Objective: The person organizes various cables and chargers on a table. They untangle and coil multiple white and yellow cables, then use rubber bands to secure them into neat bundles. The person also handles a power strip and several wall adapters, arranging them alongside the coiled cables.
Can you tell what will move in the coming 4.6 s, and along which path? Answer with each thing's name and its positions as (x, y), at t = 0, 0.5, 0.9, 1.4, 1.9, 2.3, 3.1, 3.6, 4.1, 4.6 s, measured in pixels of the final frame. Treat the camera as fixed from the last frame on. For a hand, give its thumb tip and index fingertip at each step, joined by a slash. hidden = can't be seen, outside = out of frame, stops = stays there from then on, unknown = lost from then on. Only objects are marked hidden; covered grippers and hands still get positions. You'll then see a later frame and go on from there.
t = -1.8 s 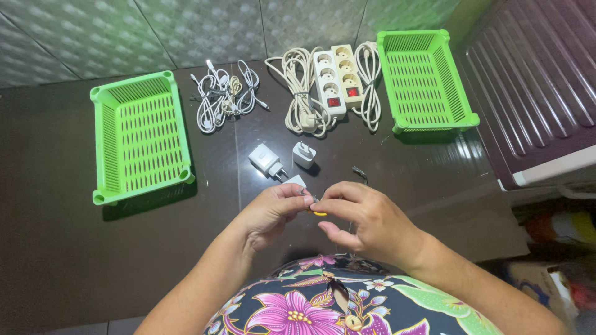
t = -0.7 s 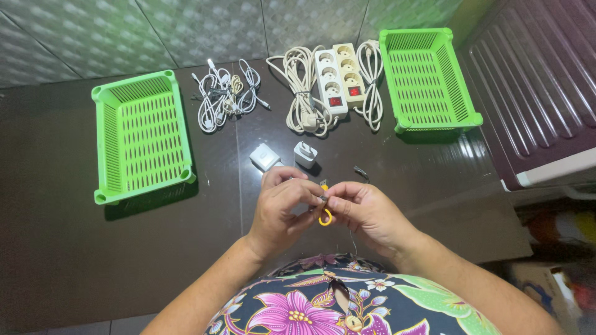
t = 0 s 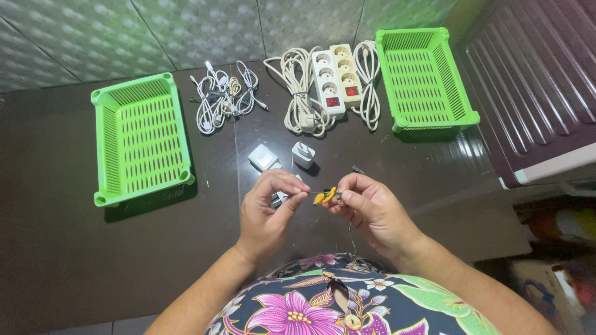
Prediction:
small yellow cable bundle: (325, 196) (326, 190) (318, 192) (233, 127) (217, 98) stops
small white plug adapter: (303, 154) (303, 154) (303, 154) (303, 154) (303, 154) (303, 154) (303, 154) (303, 154) (278, 155) (270, 157)
slim white wall charger: (281, 196) (281, 196) (281, 196) (281, 196) (281, 196) (281, 196) (281, 196) (289, 182) (276, 178) (257, 187)
wide white wall charger: (264, 158) (264, 158) (264, 158) (264, 158) (264, 158) (264, 158) (264, 158) (267, 159) (243, 147) hidden
long dark twist tie: (331, 187) (331, 187) (331, 187) (331, 187) (331, 187) (344, 187) (403, 180) stops
folded dark twist tie: (358, 169) (358, 169) (358, 169) (358, 169) (358, 169) (356, 173) (417, 163) stops
left hand: (303, 196)/(295, 194) (327, 207)/(336, 186) (320, 199)/(327, 195) (238, 134)/(236, 125) (217, 103)/(209, 105) (234, 118)/(225, 111) (209, 181)/(186, 159) (289, 178)/(284, 152) (280, 187)/(282, 157) (267, 128)/(259, 114)
right hand: (345, 191)/(340, 192) (347, 188)/(340, 189) (331, 190)/(324, 180) (332, 203)/(329, 196) (367, 199)/(367, 188) (360, 198)/(356, 183) (343, 240)/(333, 212) (331, 117)/(342, 94) (305, 114)/(320, 102) (302, 122)/(314, 106)

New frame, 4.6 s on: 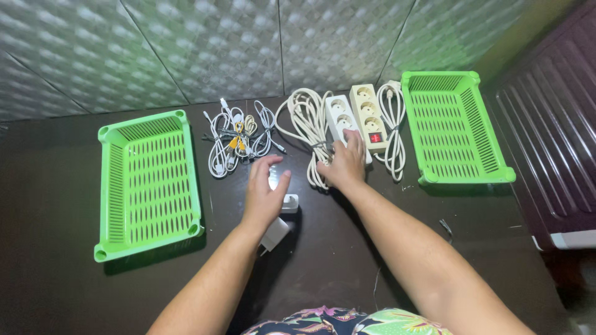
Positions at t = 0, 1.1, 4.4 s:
white power strip with cord: (344, 124) (348, 144) (343, 102)
left hand: (287, 174)/(279, 159) (324, 192)/(330, 161) (355, 39)/(355, 24)
right hand: (320, 163)/(333, 147) (362, 187)/(362, 170) outside

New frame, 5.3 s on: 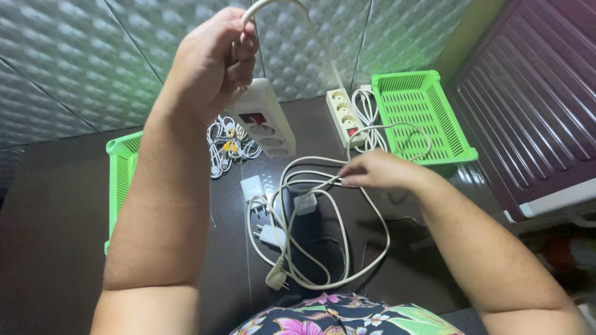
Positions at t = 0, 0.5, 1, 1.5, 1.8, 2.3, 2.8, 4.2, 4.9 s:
white power strip with cord: (264, 119) (279, 158) (255, 159) (307, 177) (319, 173) (289, 177) (298, 176) (115, 140) (203, 177)
left hand: (239, 23)/(242, 37) (224, 56)/(253, 61) (190, 68)/(222, 75) (290, 73)/(315, 83) (294, 80)/(316, 100) (305, 108)/(304, 120) (282, 91)/(288, 108) outside (48, 105)/(92, 129)
right hand: (343, 183)/(340, 172) (320, 76)/(342, 24) (340, 47)/(325, 64) outside/(305, 3) outside unknown

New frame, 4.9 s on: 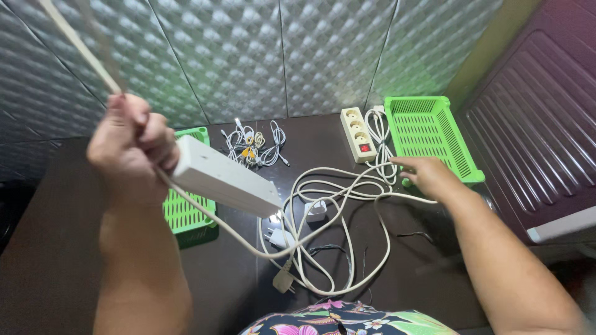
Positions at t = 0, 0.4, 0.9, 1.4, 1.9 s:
white power strip with cord: (224, 178) (292, 217) (309, 222) (319, 212) (315, 211)
left hand: (103, 102)/(136, 125) (291, 146)/(295, 165) (324, 158)/(318, 177) (317, 146)/(319, 156) (322, 154)/(321, 160)
right hand: (403, 177)/(391, 159) (376, 90)/(359, 37) outside/(374, 7) outside/(379, 10) outside/(389, 5)

